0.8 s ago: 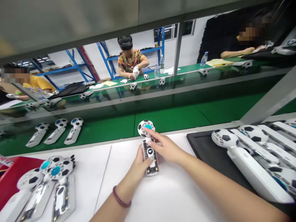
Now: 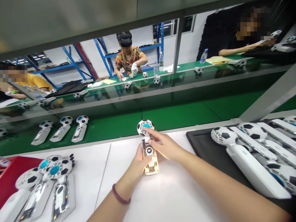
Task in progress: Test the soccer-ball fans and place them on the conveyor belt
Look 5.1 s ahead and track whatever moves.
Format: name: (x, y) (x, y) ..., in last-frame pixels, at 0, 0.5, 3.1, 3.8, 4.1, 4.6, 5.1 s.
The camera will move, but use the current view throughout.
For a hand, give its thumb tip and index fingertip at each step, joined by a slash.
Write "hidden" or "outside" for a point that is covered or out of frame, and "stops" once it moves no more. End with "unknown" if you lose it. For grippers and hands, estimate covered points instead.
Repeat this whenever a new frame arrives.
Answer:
soccer-ball handheld fan: (148, 147) (150, 147) hidden (243, 97) stops
soccer-ball handheld fan: (62, 129) (62, 129) (62, 129) (62, 129) (97, 118) (103, 122) hidden
soccer-ball handheld fan: (80, 128) (80, 128) (80, 128) (114, 119) (112, 114) (119, 115) (151, 113)
left hand: (154, 153)/(151, 141) (154, 153)/(151, 142) (161, 160)/(163, 155) (124, 129)/(117, 124) (115, 123)/(108, 122) (117, 121)/(113, 123) (146, 132)/(135, 117)

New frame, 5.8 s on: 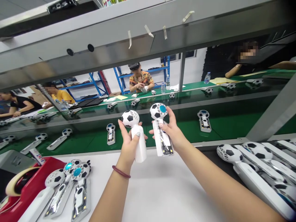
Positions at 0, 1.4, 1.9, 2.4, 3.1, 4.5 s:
soccer-ball handheld fan: (136, 136) (143, 144) (143, 144) (139, 141) (140, 142) (128, 137)
soccer-ball handheld fan: (161, 129) (160, 136) (158, 135) (155, 134) (157, 132) (157, 128)
left hand: (139, 130)/(119, 121) (146, 139)/(137, 130) (147, 145)/(141, 136) (143, 147)/(141, 140) (145, 149)/(142, 141) (139, 152)/(139, 136)
right hand: (159, 124)/(167, 108) (156, 131)/(159, 119) (155, 135)/(158, 121) (153, 139)/(155, 132) (154, 138)/(157, 129) (155, 142)/(153, 126)

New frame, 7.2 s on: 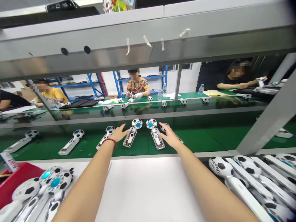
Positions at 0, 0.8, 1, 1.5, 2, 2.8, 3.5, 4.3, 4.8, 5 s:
soccer-ball handheld fan: (173, 134) (170, 127) (165, 128) (168, 133) (162, 135) (161, 156) (158, 160) (159, 159) stops
soccer-ball handheld fan: (105, 138) (116, 133) (111, 131) (108, 137) (109, 137) (134, 161) (137, 162) stops
left hand: (128, 131)/(124, 127) (118, 134)/(109, 129) (115, 131)/(100, 122) (108, 132)/(97, 121) (110, 132)/(99, 121) (139, 165)/(136, 156) (140, 169)/(139, 158) (140, 170)/(139, 156) stops
right hand: (160, 133)/(161, 123) (166, 126)/(180, 116) (162, 127)/(171, 112) (166, 122)/(169, 111) (160, 125)/(165, 112) (158, 150)/(157, 154) (157, 167)/(156, 154) (157, 166)/(157, 152) (158, 166)/(157, 151) (159, 165)/(158, 152)

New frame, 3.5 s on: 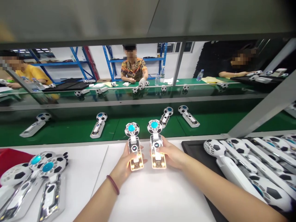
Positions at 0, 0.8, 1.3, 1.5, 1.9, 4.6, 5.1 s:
soccer-ball handheld fan: (157, 144) (157, 143) (157, 142) (158, 142) (158, 141) (172, 111) (186, 110)
soccer-ball handheld fan: (135, 146) (135, 146) (136, 146) (136, 147) (136, 147) (124, 119) (161, 116)
left hand: (138, 153)/(137, 143) (138, 154)/(137, 141) (138, 154)/(136, 140) (138, 154)/(136, 139) (140, 154)/(135, 139) (122, 121)/(119, 117) (108, 124)/(105, 120)
right hand: (156, 151)/(154, 139) (156, 150)/(155, 136) (157, 150)/(156, 136) (158, 148)/(156, 137) (158, 150)/(155, 134) (169, 113)/(176, 105) (154, 126)/(156, 116)

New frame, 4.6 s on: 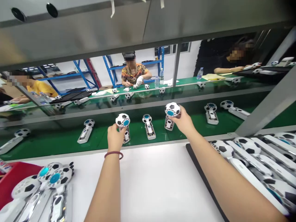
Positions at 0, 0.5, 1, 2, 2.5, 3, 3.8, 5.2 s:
soccer-ball handheld fan: (171, 115) (184, 114) stops
soccer-ball handheld fan: (124, 127) (160, 121) stops
soccer-ball handheld fan: (149, 126) (149, 126) (158, 124) (165, 135) (147, 138) (150, 135) (152, 134) (150, 136)
soccer-ball handheld fan: (86, 131) (86, 131) (97, 131) (136, 154) (133, 138) (133, 139) (135, 139) (136, 138)
left hand: (124, 128)/(121, 125) (110, 132)/(108, 128) (97, 131)/(95, 132) (122, 123)/(141, 131) (134, 134)/(130, 126) (136, 141)/(135, 139) (140, 145)/(137, 137) (142, 147)/(137, 135)
right hand: (170, 117)/(177, 107) (156, 130)/(158, 120) (157, 128)/(159, 124) (174, 108)/(159, 116) (147, 140)/(146, 128) (149, 137)/(152, 129) (151, 137)/(154, 128) (150, 143)/(150, 129)

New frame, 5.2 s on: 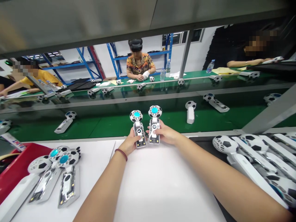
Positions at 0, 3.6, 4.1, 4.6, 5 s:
soccer-ball handheld fan: (154, 125) (166, 110) (169, 111) (178, 113) (178, 113)
soccer-ball handheld fan: (138, 128) (125, 116) stops
right hand: (153, 133)/(153, 120) (173, 117)/(171, 116) (174, 117)/(171, 116) (169, 120)/(167, 120) (166, 123)/(163, 122)

